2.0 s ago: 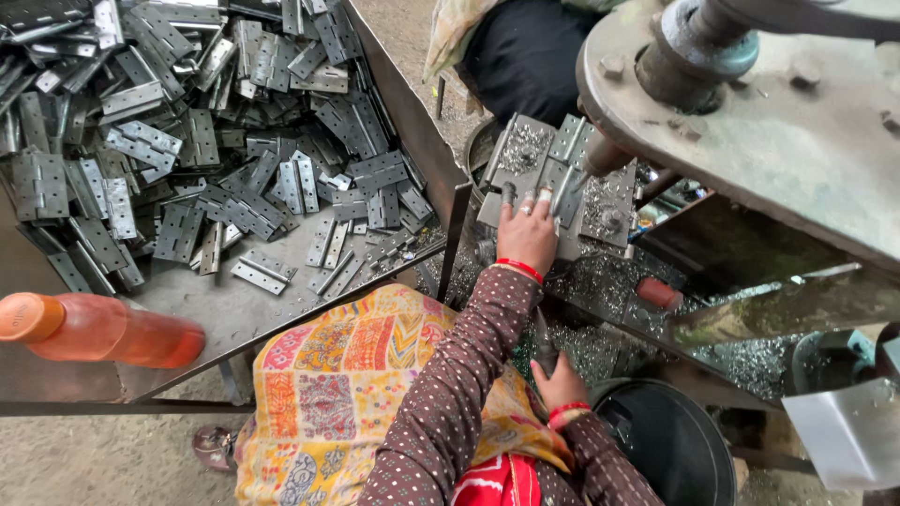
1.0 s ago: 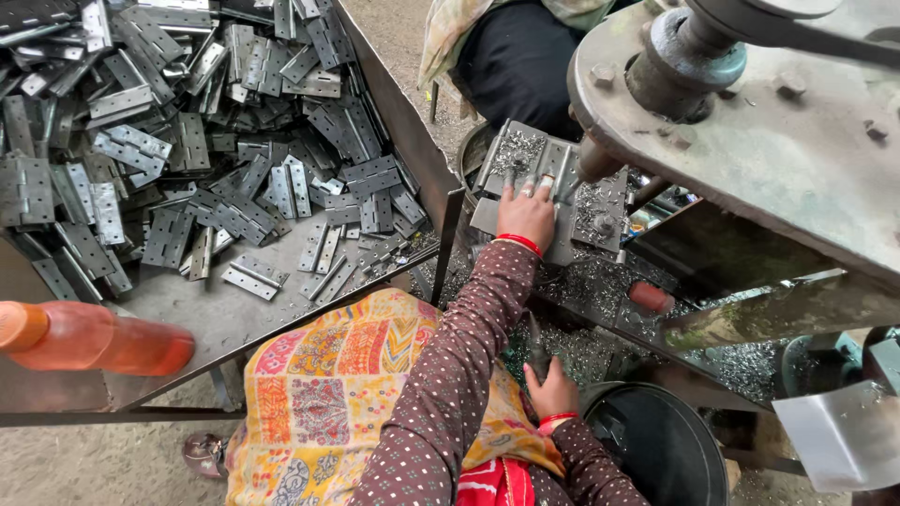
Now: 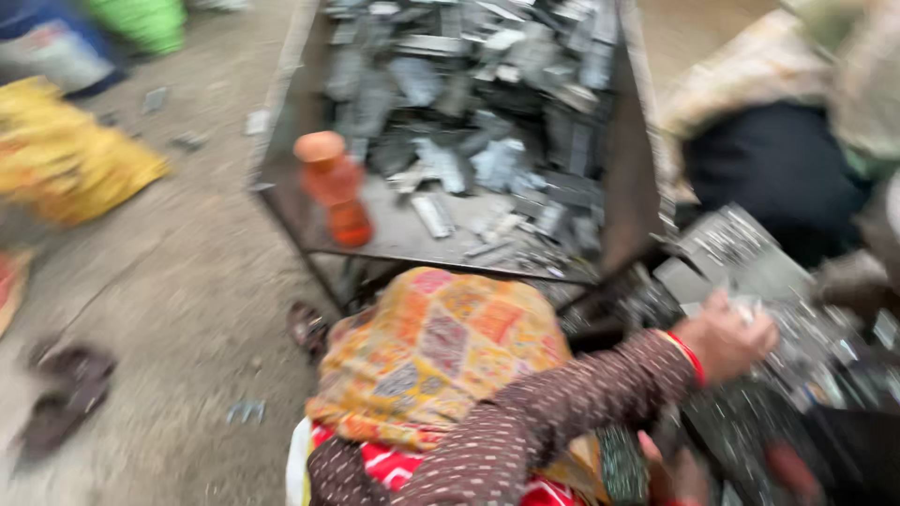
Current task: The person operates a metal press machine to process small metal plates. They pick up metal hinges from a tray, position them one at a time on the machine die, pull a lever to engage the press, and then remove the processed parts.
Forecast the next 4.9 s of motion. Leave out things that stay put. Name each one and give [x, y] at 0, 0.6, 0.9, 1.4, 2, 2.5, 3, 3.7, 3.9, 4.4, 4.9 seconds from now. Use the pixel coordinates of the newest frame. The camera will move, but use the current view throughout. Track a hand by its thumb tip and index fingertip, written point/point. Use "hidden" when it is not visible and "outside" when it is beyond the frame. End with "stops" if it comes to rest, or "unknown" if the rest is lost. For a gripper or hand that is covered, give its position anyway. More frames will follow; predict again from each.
steel hinge: [771, 320] [799, 320] [804, 303] [815, 300] [817, 297] [821, 298] [825, 298] [811, 293] [812, 293] stops
left hand: [752, 345]/[767, 325] [781, 360]/[783, 342] [787, 340]/[788, 325] [804, 334]/[805, 318] [806, 331]/[809, 319] [808, 336]/[804, 324] [807, 340]/[808, 328] [807, 351]/[811, 334] [804, 352]/[805, 335] [804, 354]/[804, 339] [813, 350]/[812, 338]
right hand: [653, 434]/[668, 439] [757, 302]/[789, 312] [752, 289]/[783, 278] [757, 289]/[789, 274] [756, 293]/[787, 258] [770, 295]/[799, 264] [764, 299]/[796, 265] [762, 308]/[797, 269] [763, 309]/[801, 270] [759, 314]/[798, 271] [758, 316]/[798, 269]

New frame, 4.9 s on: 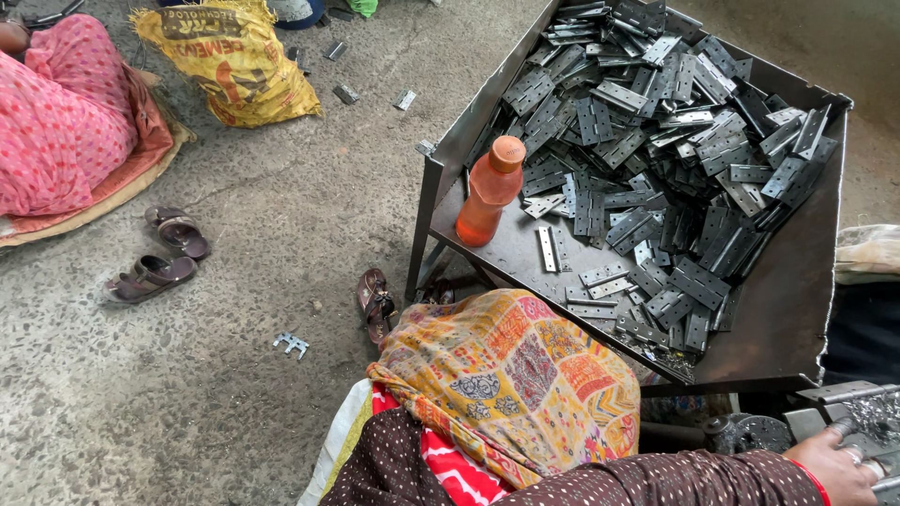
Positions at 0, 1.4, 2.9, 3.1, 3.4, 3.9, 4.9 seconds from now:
steel hinge: [882, 460] [886, 462] [864, 457] [855, 460] [818, 462] [823, 460] [822, 468]
left hand: outside/[861, 498] outside/[867, 500] outside/[844, 496] [830, 502]/[830, 494] [785, 475]/[780, 467] [781, 464]/[771, 459] [772, 479]/[768, 470]
right hand: [803, 453]/[863, 423] [770, 458]/[858, 429] [738, 454]/[795, 478] unknown

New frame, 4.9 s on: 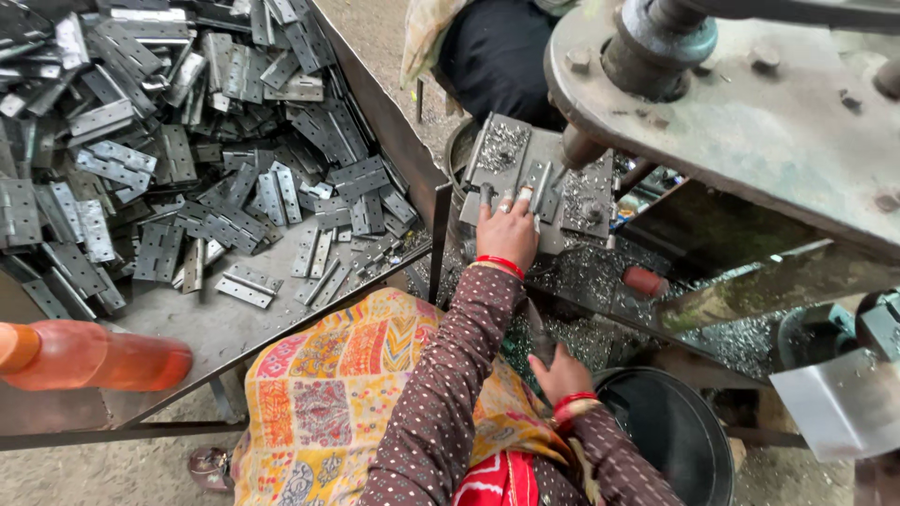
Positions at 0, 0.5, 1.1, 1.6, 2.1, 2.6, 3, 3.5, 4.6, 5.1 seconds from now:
bent metal lever with dark grip: [541, 343] [541, 339] [537, 342] [542, 342] [554, 331] [554, 329] [551, 333] [547, 353] [561, 335] [550, 333]
steel hinge: [539, 188] [535, 172] [539, 171] [542, 161] stops
steel hinge: [359, 179] [359, 179] [359, 179] [359, 179] [359, 179] [359, 179] [359, 179] [359, 179] [355, 180] [468, 192]
left hand: [532, 227]/[527, 222] [530, 209]/[527, 210] [529, 214]/[526, 215] [535, 204]/[530, 207] [481, 257]/[479, 251] [546, 191]/[529, 183] [537, 198]/[529, 200] [500, 214]/[500, 197] [363, 190]/[363, 176] [461, 204]/[465, 177]

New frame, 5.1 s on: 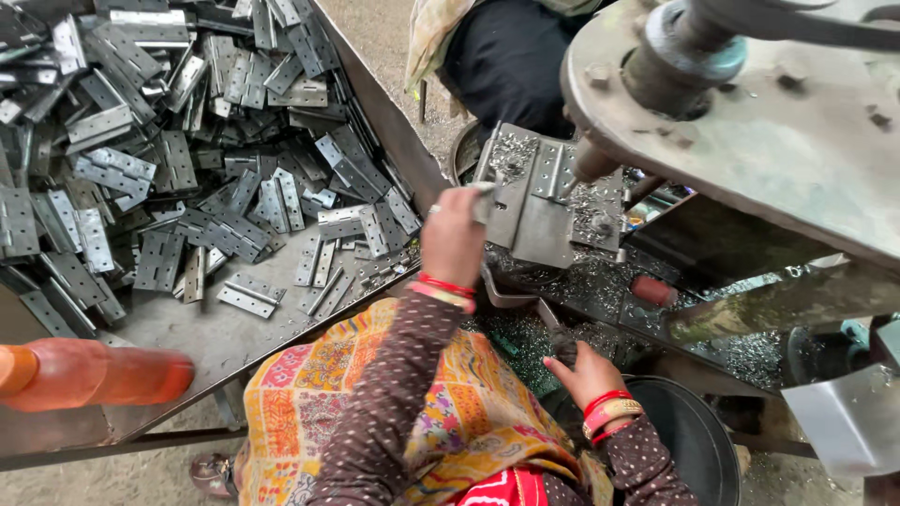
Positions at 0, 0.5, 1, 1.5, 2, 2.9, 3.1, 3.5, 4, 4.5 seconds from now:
bent metal lever with dark grip: [562, 344] [565, 343] [547, 357] [546, 358] [556, 351] [549, 357] [562, 349] [562, 347] stops
steel hinge: [553, 170] [553, 170] [559, 157] [559, 150] [561, 137] hidden hidden hidden hidden hidden
steel hinge: [482, 204] [549, 228] [551, 208] [553, 198] [554, 182] [557, 169] [554, 190] [574, 269] [553, 231] [548, 212]
left hand: [474, 216]/[479, 188] [556, 251]/[539, 235] [546, 236]/[540, 225] [547, 227]/[542, 223] [548, 220]/[544, 217] [548, 212]/[545, 211] [549, 228]/[546, 229] [561, 279]/[561, 268] [549, 242]/[530, 215] [548, 238]/[542, 226]
right hand: [548, 360]/[573, 354] [548, 360]/[576, 356] [535, 368]/[557, 364] [535, 370]/[556, 369] [544, 367]/[568, 365] [537, 368]/[558, 364] [548, 365]/[573, 358] stops

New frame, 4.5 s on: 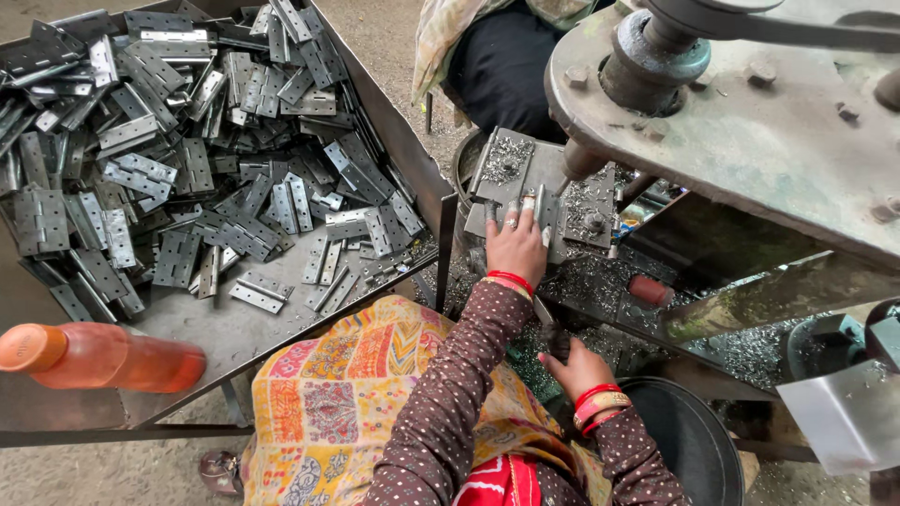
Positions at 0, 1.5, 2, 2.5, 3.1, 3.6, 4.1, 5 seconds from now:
bent metal lever with dark grip: [558, 342] [541, 357] [543, 356] [560, 346] stops
steel hinge: [537, 214] [542, 188] [544, 173] stops
steel hinge: [385, 229] [385, 229] [385, 229] [385, 229] [385, 229] [386, 234] [404, 237] [532, 227]
left hand: [537, 238]/[532, 227] [535, 222]/[533, 218] [541, 218]/[538, 218] [403, 240]/[384, 230] [384, 241]/[366, 236] [382, 242]/[367, 236] [401, 235]/[391, 225] [541, 246]/[526, 237]
right hand: [542, 358]/[566, 352] [531, 368]/[551, 366] [533, 366]/[556, 364] [545, 364]/[568, 365] [545, 359]/[567, 363] stops

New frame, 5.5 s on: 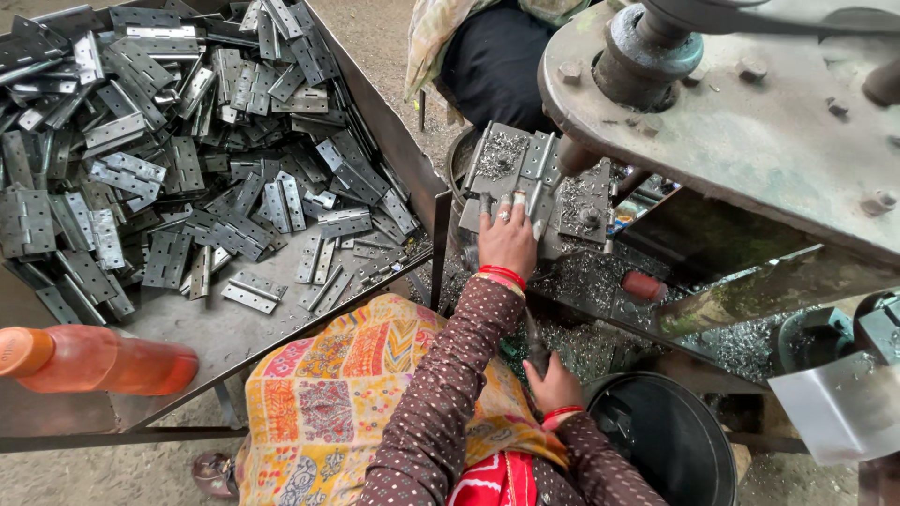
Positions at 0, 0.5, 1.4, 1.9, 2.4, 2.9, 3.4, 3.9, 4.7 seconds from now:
bent metal lever with dark grip: [537, 351] [545, 343] [542, 351] [540, 347] [551, 337] [551, 337] [552, 341] [538, 352] [541, 351]
steel hinge: [532, 204] [536, 190] [539, 182] [543, 163] [539, 243] [537, 222] [539, 226] [538, 209] [542, 196]
left hand: [528, 231]/[523, 219] [530, 220]/[530, 215] [532, 218]/[532, 218] [533, 203]/[535, 203] [533, 274]/[532, 253] [546, 232]/[544, 207] [543, 243]/[531, 232] [531, 225]/[527, 215] [534, 225]/[531, 217]

